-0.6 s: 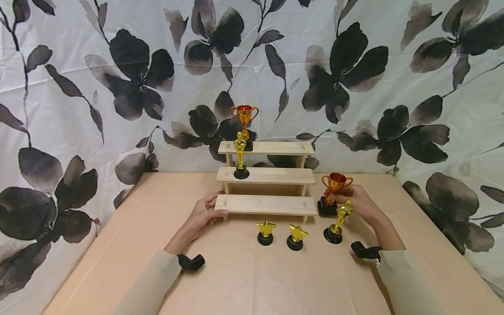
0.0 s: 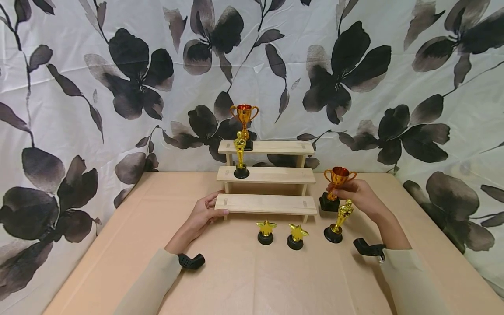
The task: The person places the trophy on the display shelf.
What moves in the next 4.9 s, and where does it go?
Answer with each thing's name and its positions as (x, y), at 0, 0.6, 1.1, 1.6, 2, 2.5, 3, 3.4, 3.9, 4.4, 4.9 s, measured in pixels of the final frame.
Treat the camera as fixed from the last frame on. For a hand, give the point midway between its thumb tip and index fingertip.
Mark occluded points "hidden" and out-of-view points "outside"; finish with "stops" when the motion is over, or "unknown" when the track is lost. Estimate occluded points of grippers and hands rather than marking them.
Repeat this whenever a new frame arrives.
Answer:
orange-gold two-handled cup trophy: (334, 189) (335, 187) (335, 186) (336, 185) (337, 181) (339, 170) (335, 160) (333, 150) (325, 137) (316, 127) (303, 121)
right hand: (337, 187) (338, 186) (339, 185) (339, 183) (340, 180) (342, 169) (339, 158) (336, 148) (328, 136) (318, 128) (306, 122)

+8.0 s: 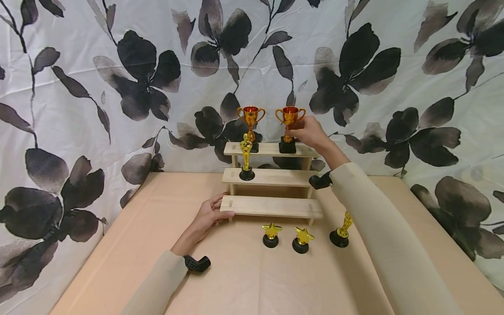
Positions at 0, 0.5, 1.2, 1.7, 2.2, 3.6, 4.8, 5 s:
right hand: (293, 130) (293, 131) (294, 130) (307, 126) (334, 121) (353, 212) (350, 230) (349, 230)

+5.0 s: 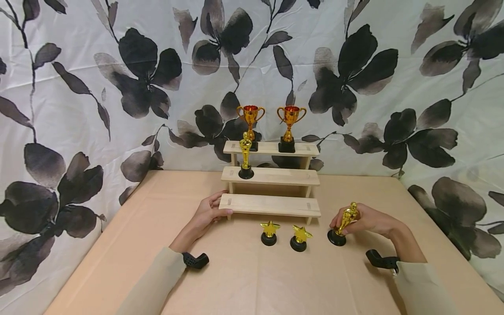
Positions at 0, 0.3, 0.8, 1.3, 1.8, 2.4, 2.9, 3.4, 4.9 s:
gold human statuette trophy: (344, 224) (344, 223) (344, 222) (344, 221) (343, 218) (343, 211) (342, 207) (341, 201) (328, 179)
right hand: (346, 230) (345, 229) (345, 230) (345, 229) (344, 226) (343, 218) (342, 213) (340, 208) (328, 188)

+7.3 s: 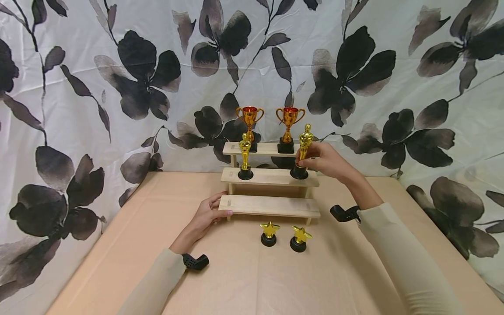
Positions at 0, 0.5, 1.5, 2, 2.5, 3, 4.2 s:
gold human statuette trophy: (302, 151) (299, 150) (288, 152) (287, 156) (287, 157) stops
right hand: (304, 160) (300, 158) (291, 160) (290, 162) (290, 164) (290, 164) (290, 169)

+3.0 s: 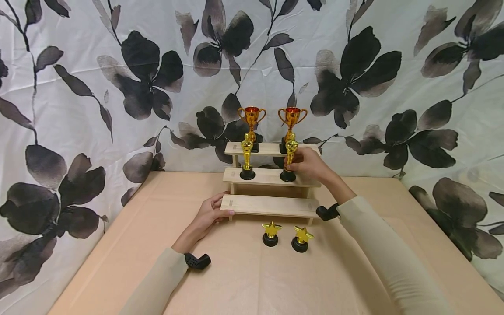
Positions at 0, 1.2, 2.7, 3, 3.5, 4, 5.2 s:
right hand: (292, 165) (292, 169) (323, 186) (323, 196) (317, 215) (311, 234) (303, 244)

